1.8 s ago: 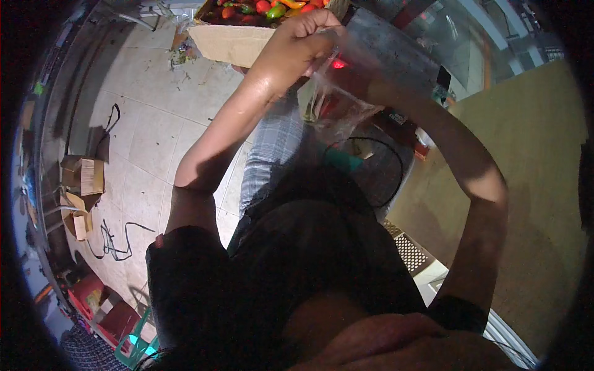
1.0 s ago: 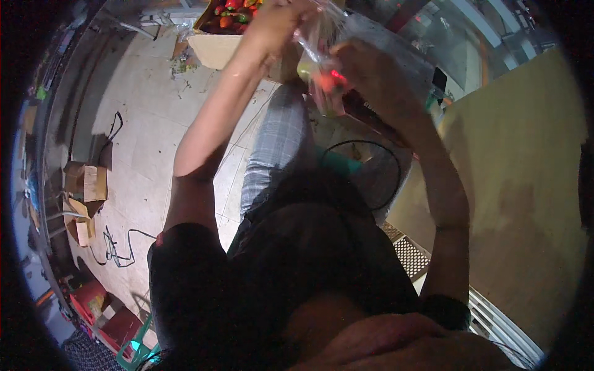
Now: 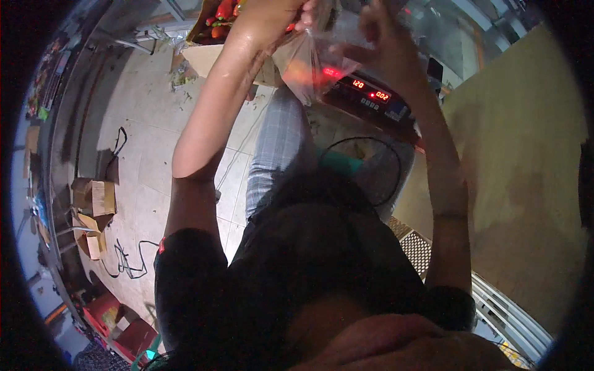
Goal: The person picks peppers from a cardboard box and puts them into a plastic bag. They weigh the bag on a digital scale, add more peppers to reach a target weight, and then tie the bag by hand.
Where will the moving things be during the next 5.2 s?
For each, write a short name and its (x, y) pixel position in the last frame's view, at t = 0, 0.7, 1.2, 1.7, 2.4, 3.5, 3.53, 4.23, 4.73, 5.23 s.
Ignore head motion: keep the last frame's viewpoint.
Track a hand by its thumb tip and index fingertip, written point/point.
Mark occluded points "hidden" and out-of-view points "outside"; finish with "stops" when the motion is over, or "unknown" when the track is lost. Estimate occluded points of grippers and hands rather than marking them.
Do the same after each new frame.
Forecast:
clear plastic bag of peppers: (314, 60) (351, 60) (321, 76) (305, 66) (306, 103) (334, 96) (347, 97) (359, 128) (360, 106) (385, 103)
left hand: outside (340, 69)/(355, 55) (287, 73)/(314, 44) (297, 71)/(297, 99) (314, 89)/(307, 82) (326, 72)/(326, 66) (332, 66)/(332, 60) (342, 87)/(345, 76) (343, 87)/(346, 79) (364, 57)/(366, 49)
right hand: (344, 36)/(361, 27) (335, 97)/(330, 72) (303, 91)/(296, 78) (351, 23)/(342, 11) (331, 71)/(335, 72) (372, 53)/(362, 42) (372, 48)/(359, 42) (356, 75)/(337, 57) (361, 120)/(345, 125) (365, 75)/(344, 74)

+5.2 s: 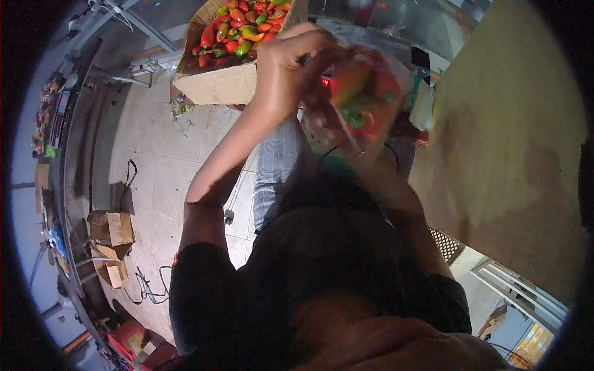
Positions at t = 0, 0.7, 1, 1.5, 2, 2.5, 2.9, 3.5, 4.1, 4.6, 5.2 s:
clear plastic bag of peppers: (362, 97) (366, 80) (314, 105) (365, 90) (336, 73) (333, 56) (337, 57) (343, 38) (345, 40) (346, 63) (339, 68)
left hand: (331, 58)/(330, 50) (323, 68)/(326, 70) (305, 91)/(305, 89) (318, 67)/(318, 63) (320, 82)/(318, 80) (327, 73)/(324, 65) (333, 86)/(334, 67) (347, 90)/(340, 57) (341, 82)/(348, 51) (339, 72)/(337, 51) (331, 61)/(326, 57)
right hand: (339, 75)/(320, 78) (332, 84)/(315, 81) (316, 105)/(320, 93) (335, 64)/(323, 67) (328, 94)/(332, 94) (337, 66)/(344, 62) (350, 66)/(356, 61) (352, 59)/(356, 38) (355, 53)/(358, 38) (352, 58)/(359, 49) (340, 57)/(344, 53)

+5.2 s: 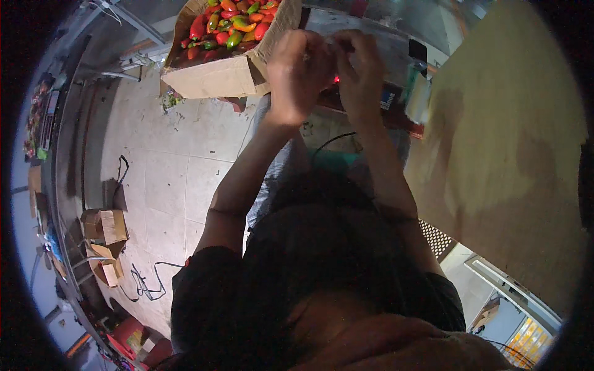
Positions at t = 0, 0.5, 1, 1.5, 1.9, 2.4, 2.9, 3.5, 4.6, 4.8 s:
clear plastic bag of peppers: (329, 58) (314, 76) (318, 89) (313, 97) (312, 107) (308, 111) (313, 122) (377, 159) hidden hidden
left hand: (322, 50)/(315, 46) (302, 48)/(303, 43) (312, 72)/(316, 60) (306, 67)/(312, 57) (294, 79)/(291, 75) (281, 93)/(294, 101) (298, 108)/(302, 115) (364, 123)/(372, 109) (421, 118)/(421, 114) (429, 108)/(430, 105)
right hand: (331, 46)/(335, 41) (328, 50)/(319, 48) (334, 56)/(331, 57) (320, 70)/(316, 58) (306, 91)/(304, 74) (306, 113)/(302, 86) (310, 114)/(313, 85) (393, 162)/(396, 141) (404, 247)/(405, 248) (402, 250)/(403, 251)

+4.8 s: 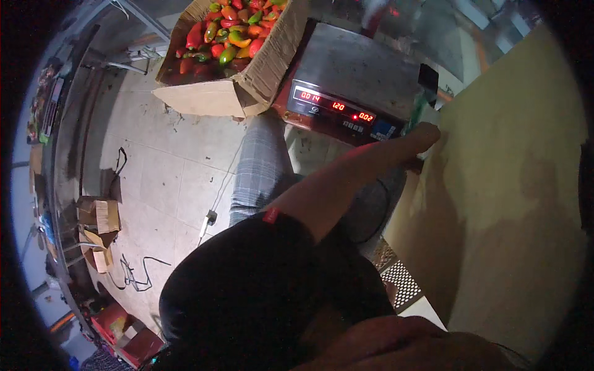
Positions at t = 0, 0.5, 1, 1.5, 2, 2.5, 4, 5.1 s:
empty clear plastic bag: hidden (453, 103) (403, 102) (299, 66) (311, 92) (303, 109) (316, 140) (307, 150)
left hand: (432, 140)/(433, 136) (464, 88)/(460, 86) (397, 70)/(397, 60) (219, 35)/(228, 34) (244, 49)/(247, 50) (267, 85)/(274, 77) (303, 86)/(312, 84) (271, 99)/(270, 110)
right hand: (386, 278)/(387, 278) (374, 299)/(374, 298) (394, 118)/(420, 104) (365, 28)/(359, 27) (395, 64)/(385, 63) (323, 90)/(326, 83) (341, 90)/(343, 79) (321, 124)/(308, 109)

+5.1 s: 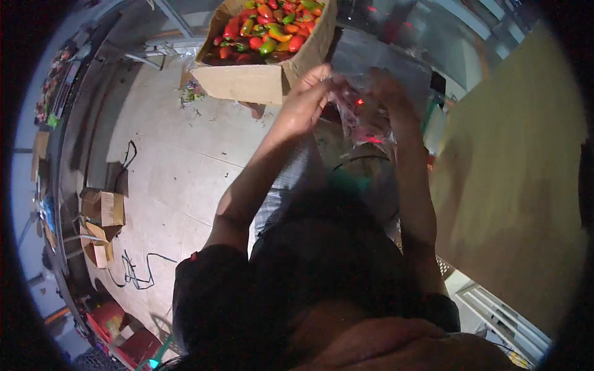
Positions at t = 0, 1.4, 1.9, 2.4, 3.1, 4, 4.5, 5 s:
empty clear plastic bag: (362, 119) (340, 139) (345, 116) (365, 125) (368, 123) (399, 136) (387, 128) (387, 126)
left hand: (333, 78)/(333, 85) (311, 137)/(319, 137) (280, 47)/(278, 44) (257, 27)/(256, 24) (292, 48)/(286, 38) (409, 77)/(407, 58) (283, 48)/(288, 29) (281, 37)/(283, 27)
right hand: (379, 97)/(365, 88) (379, 113)/(359, 120) (378, 127)/(379, 130) (393, 137)/(390, 143) (393, 135)/(391, 139) (419, 148)/(417, 152) (406, 141)/(403, 140) (404, 136)/(400, 140)

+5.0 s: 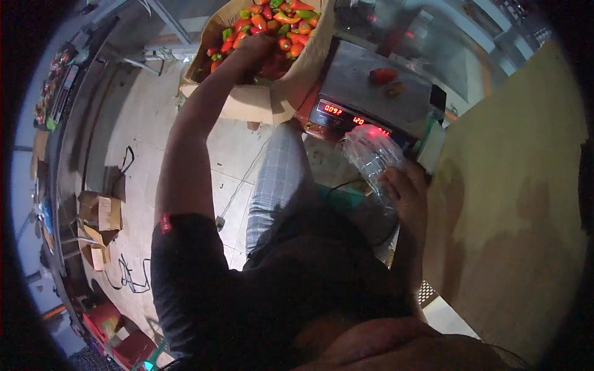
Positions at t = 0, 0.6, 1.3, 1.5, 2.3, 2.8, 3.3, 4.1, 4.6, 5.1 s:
empty clear plastic bag: (373, 158) (389, 163) (400, 165) (401, 173) (417, 174) (421, 172) (424, 171) (326, 147) (330, 168) (337, 144)
long yellow-green pepper: hidden hidden (381, 72) (377, 89) hidden hidden hidden (383, 95) (383, 95) hidden
short red-orange pepper: hidden hidden (355, 85) (355, 82) (357, 71) stops
left hand: (273, 52)/(275, 41) (313, 12)/(312, 6) (357, 69)/(358, 55) (369, 97)/(368, 83) (382, 123)/(390, 102) (371, 149)/(384, 142) (391, 100)/(402, 88) (313, 135)/(314, 125) (307, 153)/(310, 140) (313, 128)/(312, 121)
right hand: (390, 170)/(386, 172) (402, 178)/(401, 176) (415, 178)/(411, 184) (415, 183)/(411, 189) (432, 189)/(425, 194) (436, 183)/(430, 187) (438, 183)/(430, 185) (317, 184)/(323, 176) (385, 99)/(389, 86) (384, 77)/(393, 72)

